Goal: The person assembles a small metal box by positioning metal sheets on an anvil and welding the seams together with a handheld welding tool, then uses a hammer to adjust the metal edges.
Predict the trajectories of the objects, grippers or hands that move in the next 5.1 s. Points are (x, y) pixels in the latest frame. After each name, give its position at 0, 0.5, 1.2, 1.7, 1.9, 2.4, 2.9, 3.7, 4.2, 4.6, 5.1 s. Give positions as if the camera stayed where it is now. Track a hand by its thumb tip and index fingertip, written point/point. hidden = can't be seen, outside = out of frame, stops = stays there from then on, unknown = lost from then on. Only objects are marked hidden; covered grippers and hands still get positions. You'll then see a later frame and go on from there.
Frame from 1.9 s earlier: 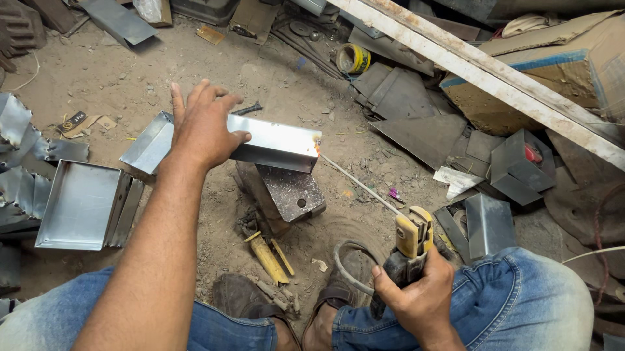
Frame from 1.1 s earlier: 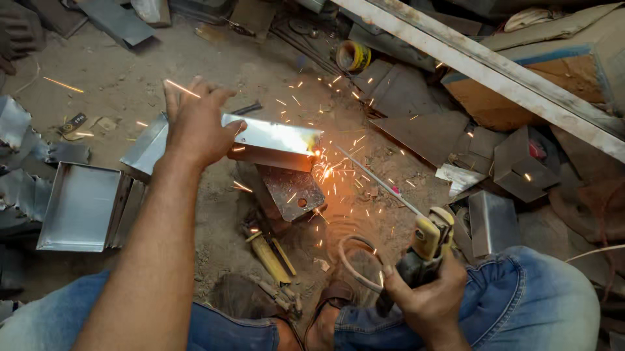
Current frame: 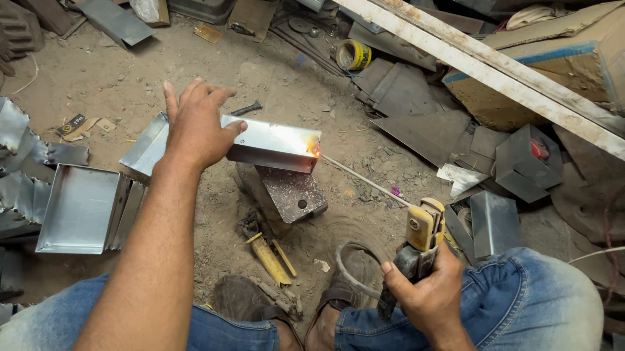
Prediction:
yellow and black welding electrode holder with rod: (418, 246) (430, 245) (425, 243) (429, 244) (427, 244) (427, 244) (424, 246) (420, 244) (440, 244) (422, 246) (439, 249)
right hand: (387, 265)/(407, 250) (397, 264)/(416, 251) (395, 263)/(409, 252) (398, 263)/(412, 251) (396, 264)/(411, 252) (395, 263)/(409, 251) (394, 263)/(408, 250) (391, 264)/(407, 248) (406, 264)/(423, 246) (393, 264)/(408, 253) (401, 262)/(418, 248)

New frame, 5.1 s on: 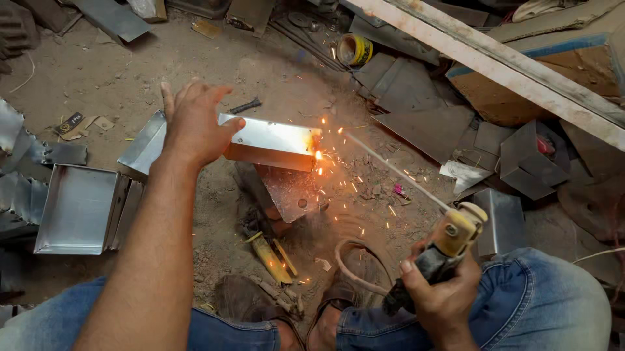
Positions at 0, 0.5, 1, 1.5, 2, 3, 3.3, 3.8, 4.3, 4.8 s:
yellow and black welding electrode holder with rod: (443, 250) (438, 231) (418, 215) (416, 214) (415, 214) (414, 215) (430, 216) (423, 218) (413, 217) (437, 215)
left hand: (244, 124)/(230, 86) (242, 116)/(231, 76) (240, 175)/(235, 141) (238, 178)/(235, 148) (240, 179)/(237, 148) (241, 179)/(235, 151) (238, 182)/(234, 158) (250, 146)/(255, 158) (245, 144)/(248, 155) (244, 143)/(248, 149)
right hand: (404, 263)/(422, 248) (404, 244)/(420, 234) (388, 230)/(405, 225) (385, 227)/(401, 217) (385, 230)/(403, 220) (385, 230)/(402, 221) (400, 225)/(416, 218) (393, 228)/(408, 224) (383, 231)/(400, 222) (404, 226)/(421, 215)

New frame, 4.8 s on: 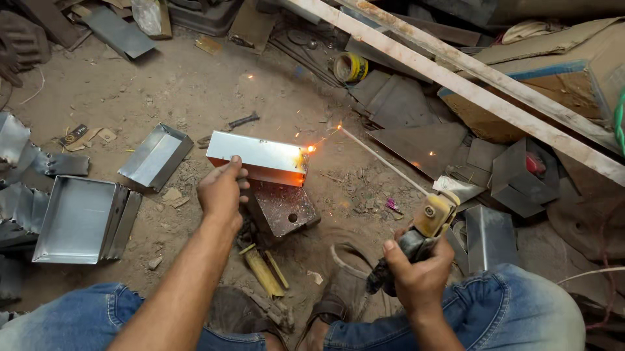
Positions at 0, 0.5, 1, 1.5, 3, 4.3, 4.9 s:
small shiny sheet-metal box: (258, 158) (259, 150) (245, 170) (254, 161) (263, 164) stops
yellow and black welding electrode holder with rod: (421, 235) (430, 237) (424, 241) (409, 243) (389, 244) (389, 245) (392, 250)
left hand: (238, 160)/(242, 166) (241, 148)/(245, 146) (264, 156)/(263, 154) (268, 152)/(266, 147) (258, 180)/(261, 146) stops
right hand: (389, 245)/(405, 234) (399, 243)/(414, 236) (391, 250)/(407, 243) (379, 252)/(395, 246) (360, 255)/(379, 247) (359, 257)/(378, 247) (364, 260)/(383, 249)

